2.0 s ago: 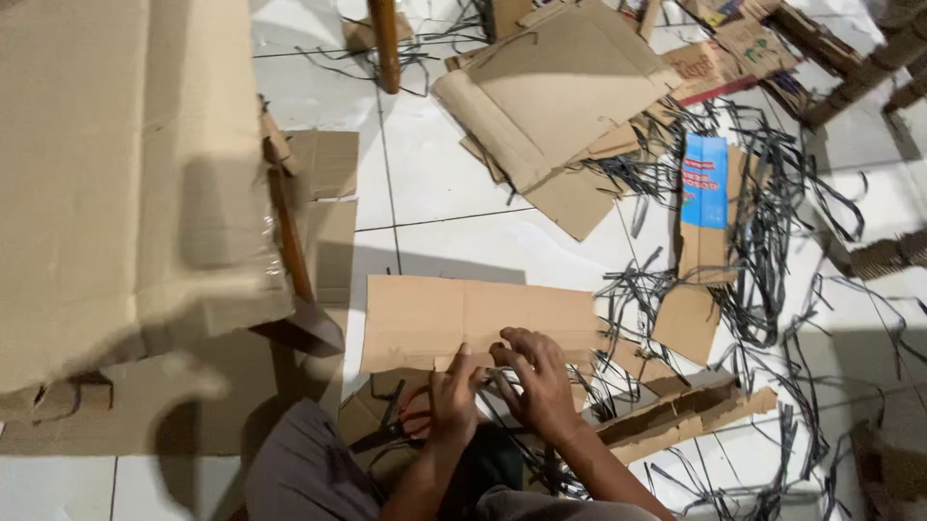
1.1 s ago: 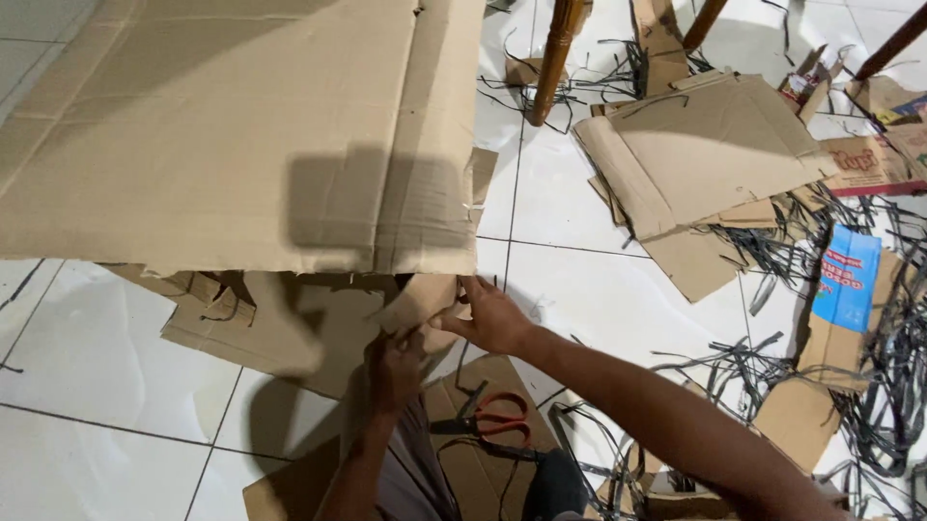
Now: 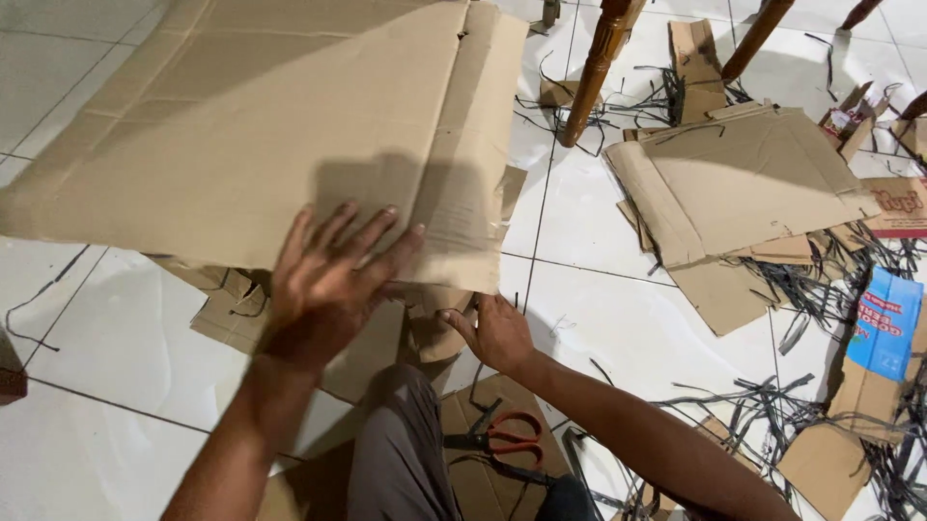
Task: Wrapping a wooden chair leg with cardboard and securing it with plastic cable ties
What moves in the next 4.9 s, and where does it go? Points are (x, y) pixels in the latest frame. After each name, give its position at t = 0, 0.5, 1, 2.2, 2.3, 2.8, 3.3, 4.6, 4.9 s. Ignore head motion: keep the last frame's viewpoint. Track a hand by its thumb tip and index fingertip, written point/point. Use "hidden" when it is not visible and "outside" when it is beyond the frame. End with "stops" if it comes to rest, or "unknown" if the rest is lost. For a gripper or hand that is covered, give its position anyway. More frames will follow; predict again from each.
small folded cardboard strip: (435, 321) (461, 295) (437, 299) (440, 294) (439, 294) (444, 294) (438, 304) stops
large cardboard sheet: (282, 130) (253, 155) (175, 101) (250, 174) stops
left hand: (397, 275)/(410, 233) (344, 311)/(357, 285) (292, 227)/(303, 202) (475, 295)/(441, 271) (477, 298)/(459, 283) (469, 298)/(454, 283) (477, 286)/(431, 295) (467, 302)/(437, 277) (467, 295)/(444, 277)
right hand: (448, 319)/(475, 304) (449, 316)/(486, 269) (438, 318)/(479, 268) (450, 321)/(453, 299) (454, 316)/(456, 312) (459, 331)/(462, 280) (454, 351)/(463, 308) (449, 338)/(461, 297) (499, 361)/(498, 346)

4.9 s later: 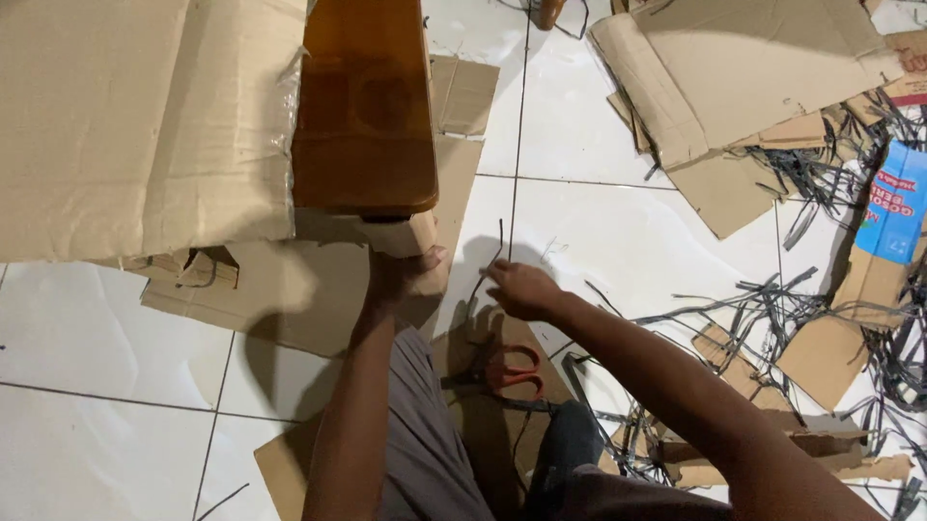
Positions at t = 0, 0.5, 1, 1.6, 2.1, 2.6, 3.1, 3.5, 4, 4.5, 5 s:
small folded cardboard strip: (410, 243) (406, 248) (414, 245) (424, 248) (397, 246) (376, 231) (380, 231) (394, 238) (424, 251) (413, 255) (416, 256)
black plastic tie: (484, 278) (487, 287) (523, 244) (465, 202) (626, 322) (609, 334) stops
black plastic tie: (611, 307) (611, 307) (611, 307) (611, 307) (611, 307) (611, 307) (622, 270) (532, 201) (467, 228) (378, 263) (396, 253)
left hand: (441, 231)/(413, 210) (448, 249)/(413, 206) (445, 249)/(413, 216) (415, 255)/(415, 264) (409, 255)/(405, 255) (398, 251)/(398, 257) (396, 245)/(399, 256) (405, 243)/(414, 257) (409, 259)/(388, 232) (413, 258)/(398, 236) (408, 262)/(400, 262)
right hand: (487, 294)/(484, 277) (497, 330)/(484, 322) (502, 225)/(505, 231) (434, 197)/(437, 210) (620, 299)/(621, 308) (657, 342)/(648, 332) (609, 276)/(607, 269) (541, 220)/(532, 194) (425, 199)/(428, 203) (376, 283)/(365, 225) (384, 267)/(366, 222)

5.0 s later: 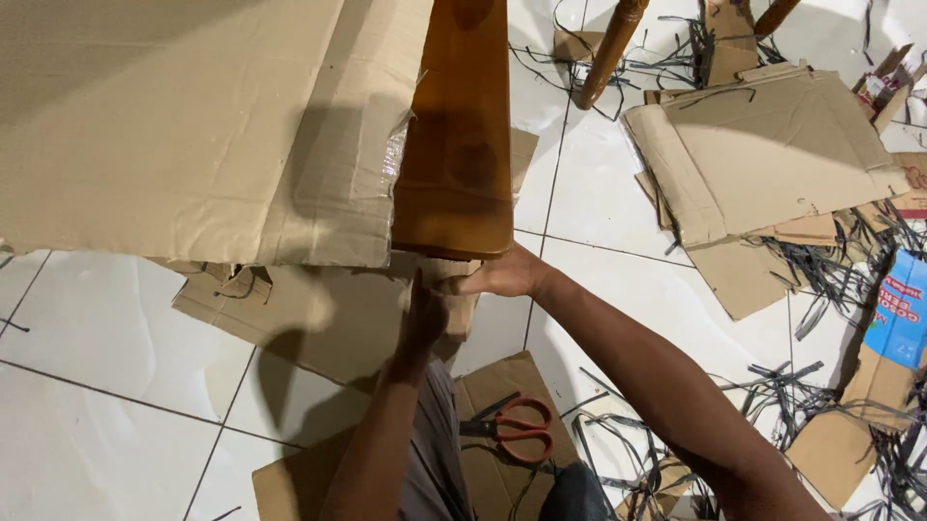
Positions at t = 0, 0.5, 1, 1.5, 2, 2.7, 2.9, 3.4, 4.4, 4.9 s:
small folded cardboard strip: (452, 287) (454, 276) (444, 276) (435, 297) (429, 302) (428, 308) (427, 312) (434, 323) stops
black plastic tie: (452, 278) (461, 277) hidden hidden hidden hidden hidden (429, 321) (430, 327) (424, 328)
left hand: (437, 293)/(429, 292) (474, 284)/(444, 274) (444, 276)/(454, 244) (445, 295)/(440, 302) (436, 311)/(406, 288) (392, 287)/(399, 299) (386, 292)/(396, 302) (417, 340)/(406, 346) (408, 344)/(423, 346) (401, 342)/(418, 342)
right hand: (435, 289)/(423, 248) (454, 288)/(443, 264) (449, 287)/(443, 272) (422, 311)/(417, 274) (425, 315)/(430, 286) (432, 312)/(438, 278) (436, 309)/(442, 285) (444, 316)/(458, 279) (450, 315)/(456, 311) (440, 312)/(451, 297)

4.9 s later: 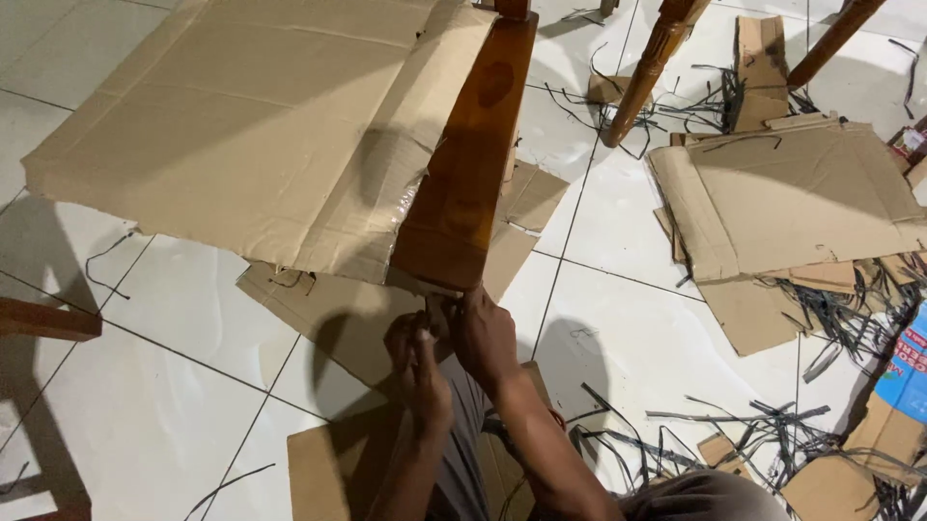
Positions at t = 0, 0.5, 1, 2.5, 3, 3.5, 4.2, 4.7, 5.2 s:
black plastic tie: (439, 318) (444, 317) (455, 325) (451, 310) (453, 310) (450, 318) (449, 328) (448, 334) (451, 337)
left hand: (421, 328)/(434, 332) (465, 334)/(459, 324) (456, 328)/(467, 347) (482, 335)/(486, 317) (471, 335)/(480, 323) (462, 345)/(475, 333) (487, 334)/(484, 312) (476, 316)/(482, 320) (453, 324)/(464, 329)
right hand: (452, 306)/(461, 296) (470, 336)/(472, 287) (483, 310)/(472, 306) (458, 343)/(456, 319) (482, 352)/(467, 334) (467, 336)/(459, 336) (467, 343)/(458, 338) (458, 358)/(464, 355) (461, 367)/(459, 356)

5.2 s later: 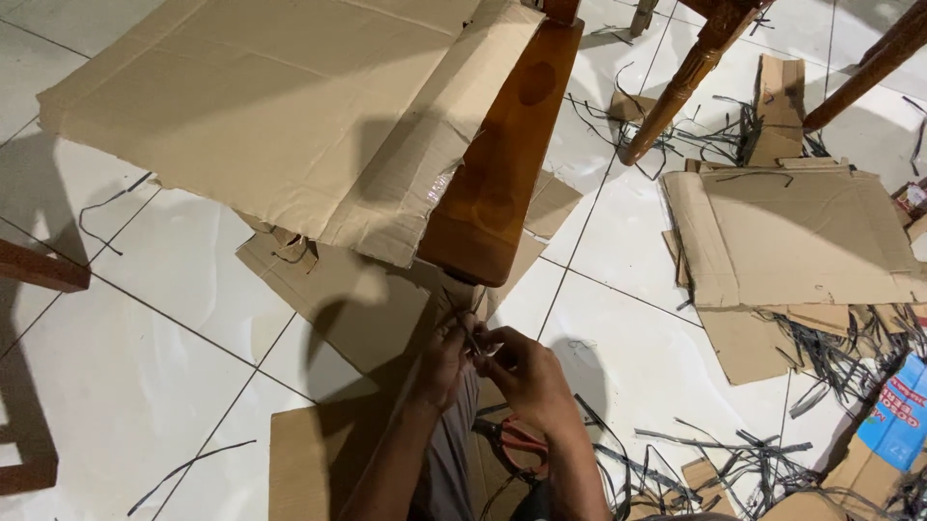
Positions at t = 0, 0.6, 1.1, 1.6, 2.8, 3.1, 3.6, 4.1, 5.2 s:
black plastic tie: (466, 329) (476, 312) (478, 316) (466, 328) (464, 319) (463, 316) (464, 315) (459, 305) (471, 305)
left hand: (467, 316)/(477, 322) (460, 314)/(462, 328) (460, 323)/(470, 336) (456, 323)/(460, 342) (462, 337)/(468, 344) (461, 330)/(469, 340) (459, 302)/(465, 307) (456, 318)/(465, 339) (447, 313)/(453, 320)
right hand: (477, 359)/(474, 349) (507, 331)/(489, 327) (504, 338)/(488, 331) (487, 355)/(478, 343) (493, 346)/(467, 320) (477, 331)/(470, 319) (480, 328)/(469, 323) (475, 324)/(466, 317) (498, 301)/(497, 298)

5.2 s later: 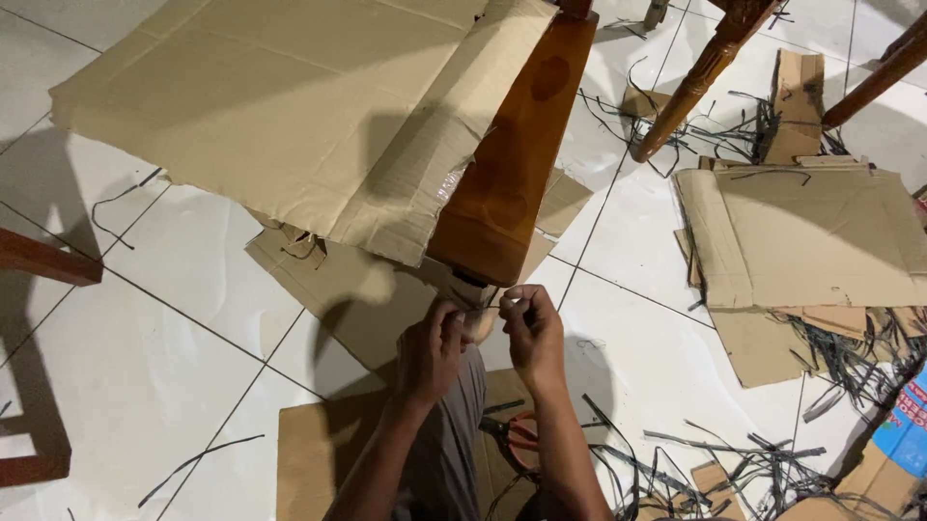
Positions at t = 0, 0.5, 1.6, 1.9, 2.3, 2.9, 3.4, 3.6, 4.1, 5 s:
left hand: (457, 313)/(463, 320) (460, 315)/(465, 315) (461, 306)/(477, 323) (453, 300)/(461, 322) (469, 317)/(484, 323) (458, 284)/(460, 300) (461, 297)/(464, 316) (465, 298)/(459, 317) (463, 294)/(459, 309) (474, 322)/(476, 333)
right hand: (508, 302)/(507, 298) (511, 286)/(509, 283) (504, 289)/(508, 291) (511, 271)/(513, 276) (506, 271)/(517, 282) (507, 290)/(508, 288) (507, 303)/(507, 305) (514, 282)/(516, 285) (515, 278)/(514, 277) (498, 302)/(489, 310)

